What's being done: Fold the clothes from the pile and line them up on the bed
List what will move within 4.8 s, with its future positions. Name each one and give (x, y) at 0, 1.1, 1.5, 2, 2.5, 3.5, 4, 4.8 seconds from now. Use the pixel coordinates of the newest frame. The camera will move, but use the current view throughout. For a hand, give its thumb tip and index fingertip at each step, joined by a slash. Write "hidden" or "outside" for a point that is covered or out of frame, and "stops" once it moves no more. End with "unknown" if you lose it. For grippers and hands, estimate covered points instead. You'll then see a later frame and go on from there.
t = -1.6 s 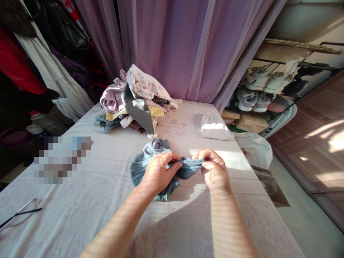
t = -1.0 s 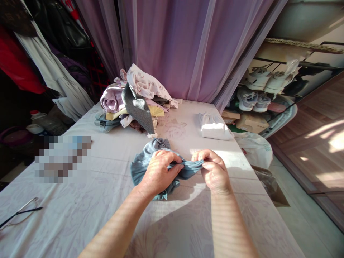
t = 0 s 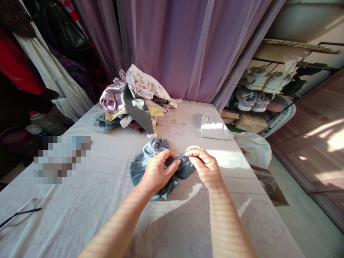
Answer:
small blue skirt: (161, 166) (176, 163) (184, 168) (186, 170) (182, 166) (180, 175) stops
left hand: (178, 160)/(175, 162) (175, 165)/(174, 159) (171, 164)/(168, 162) (162, 162)/(160, 162) (164, 147)/(155, 145) (183, 160)/(174, 158) (181, 158)/(172, 158) (176, 153)/(168, 155)
right hand: (191, 156)/(186, 157) (209, 150)/(206, 150) (232, 149)/(233, 147) (230, 151)/(233, 148) (225, 149)/(225, 147) (187, 156)/(185, 158) (185, 157)/(182, 153) (187, 156)/(184, 158)

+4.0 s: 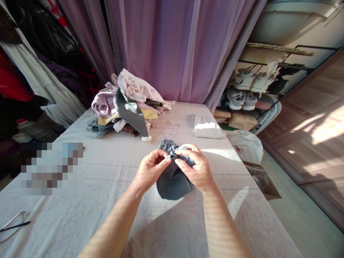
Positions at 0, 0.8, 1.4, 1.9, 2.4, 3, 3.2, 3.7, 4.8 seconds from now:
small blue skirt: (175, 176) (174, 175) (173, 175) (175, 177) (174, 177) (174, 177) (176, 179) (176, 170) (179, 109)
left hand: (174, 159)/(167, 159) (169, 154)/(162, 156) (170, 154)/(164, 155) (177, 160)/(171, 158) (174, 159)/(170, 158) (170, 159)/(170, 158) (174, 162)/(172, 159) (159, 151)/(156, 151) (134, 78)/(134, 78)
right hand: (179, 158)/(176, 154) (181, 157)/(178, 158) (177, 159)/(174, 160) (178, 157)/(176, 159) (178, 158)/(177, 159) (177, 158)/(176, 159) (178, 157)/(177, 159) (200, 148)/(199, 142) (239, 98)/(246, 90)

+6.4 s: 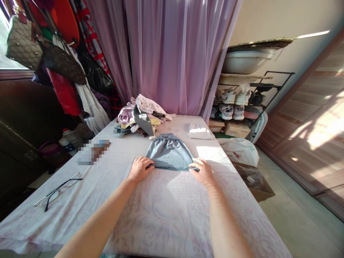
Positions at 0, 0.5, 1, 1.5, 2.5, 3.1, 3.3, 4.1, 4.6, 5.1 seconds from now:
left hand: (152, 166)/(153, 165) (155, 166)/(155, 164) (163, 166)/(164, 166) stops
right hand: (191, 169)/(189, 168) (190, 167)/(188, 167) (191, 167)/(188, 167) (193, 166)/(190, 168) (193, 171)/(191, 170) (193, 166)/(192, 168) (194, 167)/(192, 168) (196, 166)/(193, 168) (199, 165)/(200, 169) (199, 164)/(200, 165)

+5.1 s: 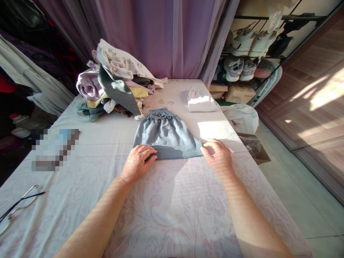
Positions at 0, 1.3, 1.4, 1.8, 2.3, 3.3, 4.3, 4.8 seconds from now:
left hand: (155, 156)/(156, 154) (134, 147)/(135, 143) (136, 148)/(136, 144) (137, 155)/(140, 146) (136, 151)/(140, 146) (142, 149)/(142, 151) (136, 152)/(136, 154) (137, 161)/(138, 159)
right hand: (203, 147)/(203, 148) (188, 154)/(184, 154) (188, 153)/(185, 154) (187, 154)/(185, 154) (163, 158)/(161, 155) (160, 138)/(162, 142) (143, 163)/(143, 155) (147, 147)/(151, 153)

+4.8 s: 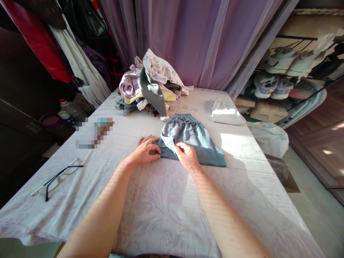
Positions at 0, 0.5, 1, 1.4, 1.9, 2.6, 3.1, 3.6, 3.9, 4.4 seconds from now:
left hand: (158, 157)/(159, 155) (156, 156)/(157, 155) (155, 154)/(161, 152) (157, 150)/(158, 150) (157, 150)/(157, 149) (156, 150)/(159, 148) (150, 150)/(158, 150) (165, 156)/(168, 156) (163, 152)/(166, 154) (166, 155)/(174, 157)
right hand: (173, 145)/(174, 152) (168, 151)/(164, 152) (189, 160)/(185, 159) (191, 158)/(185, 156) (189, 156)/(185, 156) (186, 158)/(185, 161) (188, 160)/(185, 158) (188, 158)/(184, 159) (190, 157)/(187, 157) (194, 156)/(184, 154)

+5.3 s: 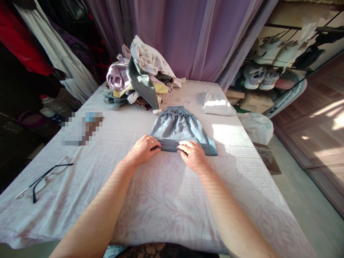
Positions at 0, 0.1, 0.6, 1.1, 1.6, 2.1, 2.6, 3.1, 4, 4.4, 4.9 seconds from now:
small blue skirt: (180, 130) (179, 131) (180, 130) (180, 130) (179, 130) (180, 130) (180, 130) (181, 131) (178, 132) (179, 132) (186, 134)
left hand: (160, 148)/(160, 148) (160, 148)/(160, 149) (160, 149)/(160, 147) (165, 151)/(161, 147) (155, 147)/(159, 147) (156, 148)/(158, 150) (168, 156)/(172, 143) (167, 156)/(168, 141) (151, 139)/(150, 132) (151, 139)/(149, 140) (162, 146)/(158, 148)
right hand: (180, 150)/(176, 149) (179, 149)/(176, 149) (180, 147)/(177, 147) (181, 147)/(177, 148) (180, 148)/(177, 149) (180, 150)/(177, 149) (173, 154)/(171, 142) (191, 147)/(191, 139) (210, 143)/(211, 138) (210, 144)/(212, 144) (219, 146)/(226, 139)

